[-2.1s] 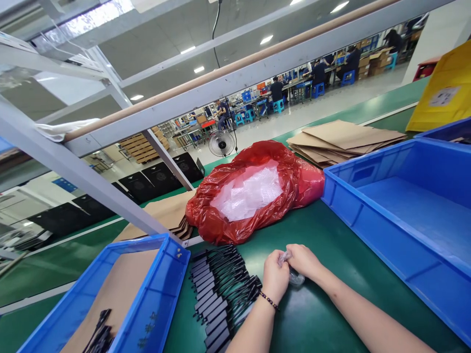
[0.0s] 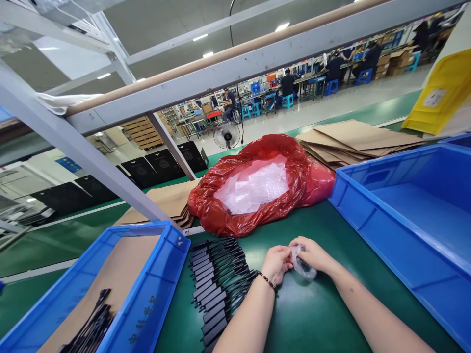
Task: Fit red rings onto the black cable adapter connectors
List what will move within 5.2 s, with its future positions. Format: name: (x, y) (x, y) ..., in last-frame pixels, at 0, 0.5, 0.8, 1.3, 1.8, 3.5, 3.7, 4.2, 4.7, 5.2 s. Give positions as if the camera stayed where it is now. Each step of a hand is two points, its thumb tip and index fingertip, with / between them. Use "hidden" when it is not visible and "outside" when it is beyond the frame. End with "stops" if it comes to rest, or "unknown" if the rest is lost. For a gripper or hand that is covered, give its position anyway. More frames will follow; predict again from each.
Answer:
small clear plastic bag: (302, 264) (304, 258) (299, 264) (300, 259) (305, 255) (301, 259) (305, 259) (306, 249) (298, 252) (305, 251)
left hand: (293, 251)/(292, 252) (290, 250)/(289, 249) (289, 252)/(288, 252) (288, 248)/(284, 252) (291, 252)/(284, 252) (283, 253)/(286, 254) (292, 253)/(292, 254) (294, 243)/(290, 251) (290, 247)/(288, 252) (288, 251)/(292, 255)
right hand: (300, 254)/(292, 252) (303, 250)/(296, 244) (297, 254)/(292, 252) (298, 247)/(297, 247) (304, 244)/(301, 244) (297, 247)/(297, 250) (301, 245)/(299, 248) (302, 240)/(302, 240) (298, 243)/(297, 244) (302, 240)/(302, 241)

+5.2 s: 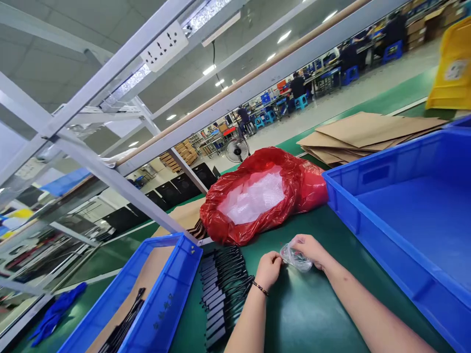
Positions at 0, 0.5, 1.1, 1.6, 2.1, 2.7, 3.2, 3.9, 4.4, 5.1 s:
small clear plastic bag: (296, 258) (285, 261) (282, 266) (283, 268) (279, 266) (288, 257) (291, 262) stops
bunch of small red rings: hidden hidden hidden hidden hidden (252, 247) (253, 259) (257, 262) (256, 263) (254, 265)
left hand: (281, 258)/(283, 262) (274, 256)/(280, 253) (276, 258)/(271, 263) (275, 258)/(272, 263) (275, 256)/(280, 262) (277, 263)/(279, 261) (271, 256)/(279, 262) (276, 262)/(278, 259) (283, 267)/(281, 261) (272, 254)/(274, 261)
right hand: (292, 247)/(293, 247) (284, 253)/(285, 252) (285, 264)/(288, 259) (288, 263)/(283, 260) (278, 260)/(282, 258) (277, 256)/(285, 256) (293, 253)/(291, 254) (299, 252)/(294, 253) stops

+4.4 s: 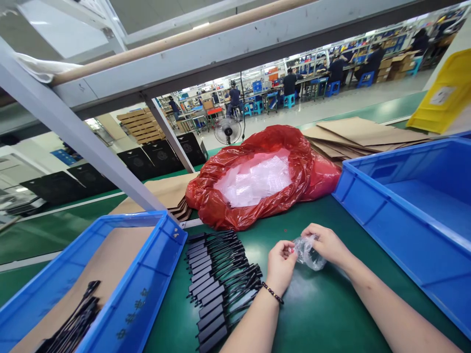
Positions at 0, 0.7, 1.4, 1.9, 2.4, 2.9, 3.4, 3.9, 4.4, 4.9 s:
small clear plastic bag: (309, 252) (308, 252) (312, 242) (313, 244) (312, 245) (311, 245) (313, 244) (313, 243) (311, 242) (289, 249)
left hand: (297, 255)/(295, 248) (286, 241)/(286, 248) (285, 251)/(293, 245) (265, 233)/(282, 233) (281, 254)/(287, 240) (285, 242)/(277, 252) (279, 239)/(283, 243) (277, 239)/(275, 238) (290, 245)/(286, 236) (278, 241)/(278, 233)
right hand: (312, 241)/(304, 241) (313, 241)/(306, 242) (314, 234)/(310, 233) (314, 237)/(309, 234) (311, 237)/(308, 235) (309, 235)/(308, 235) (310, 234)/(309, 235) (311, 235)/(309, 234) (303, 234)/(304, 235) (297, 248)/(291, 241)

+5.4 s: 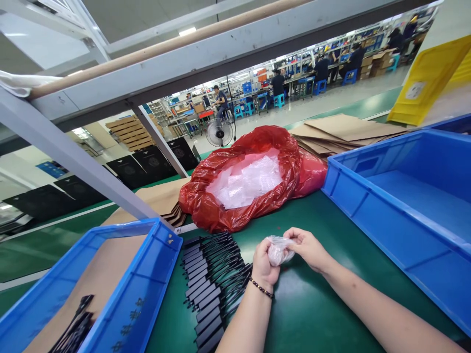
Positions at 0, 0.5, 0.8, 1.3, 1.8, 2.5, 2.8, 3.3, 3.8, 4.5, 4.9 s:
small clear plastic bag: (279, 250) (285, 234) (277, 240) (280, 251) (283, 246) (293, 243) (293, 242) (301, 247) (296, 258) (290, 248) (289, 243)
left hand: (274, 239)/(275, 243) (267, 232)/(276, 236) (278, 238)/(275, 234) (278, 246)/(279, 235) (273, 253)/(278, 239) (294, 250)/(291, 257) (290, 248)/(292, 259) (311, 261)/(307, 262) (286, 244)/(285, 249) (270, 236)/(270, 243) (268, 236)/(273, 232)
right hand: (285, 247)/(285, 242) (292, 244)/(285, 251) (289, 255)/(280, 242) (285, 250)/(284, 246) (295, 241)/(297, 240) (295, 233)/(305, 238) (295, 233)/(305, 239) (298, 226)/(311, 238) (285, 241)/(300, 245) (296, 229)/(302, 237) (298, 227)/(303, 233)

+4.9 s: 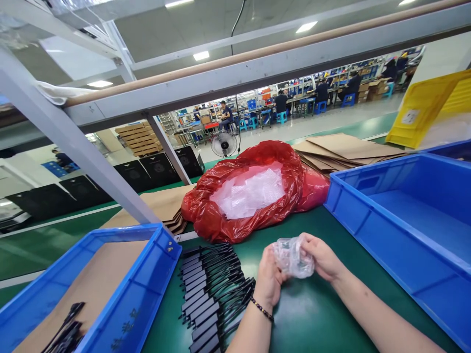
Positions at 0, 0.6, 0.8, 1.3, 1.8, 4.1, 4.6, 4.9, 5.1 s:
small clear plastic bag: (293, 257) (285, 258) (286, 259) (285, 269) (291, 255) (312, 267) (280, 270) (279, 264) (278, 247)
left hand: (272, 249)/(276, 246) (268, 247)/(273, 252) (263, 248)/(269, 257) (273, 249)/(275, 256) (268, 248)/(269, 256) (297, 277)/(291, 274) (271, 261)/(272, 270) (279, 264)/(274, 256) (260, 251)/(268, 258)
right hand: (302, 241)/(307, 248) (292, 245)/(310, 253) (296, 250)/(303, 252) (295, 266)/(285, 262) (309, 241)/(310, 242) unknown

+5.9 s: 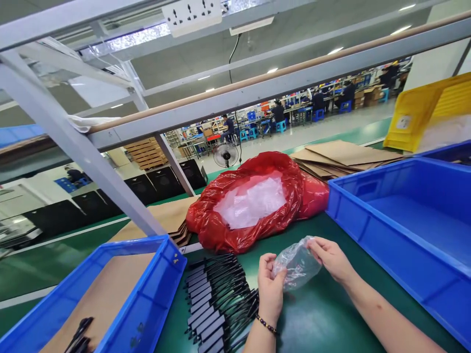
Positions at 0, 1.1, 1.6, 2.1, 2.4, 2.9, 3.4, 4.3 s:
small clear plastic bag: (297, 265) (295, 272) (302, 273) (304, 279) (302, 279) (301, 279) (286, 264) (283, 261)
left hand: (283, 264)/(278, 262) (269, 262)/(272, 272) (268, 264)/(273, 272) (267, 256)/(267, 266) (269, 255)/(267, 266) (270, 255)/(268, 266) (256, 254)/(257, 263) (259, 260)/(263, 267)
right hand: (307, 241)/(308, 252) (308, 243)/(302, 236) (312, 244)/(323, 257) (323, 249)/(319, 253) (317, 255)/(311, 252) (315, 254)/(325, 256) (308, 248)/(307, 244) (301, 246)/(302, 240)

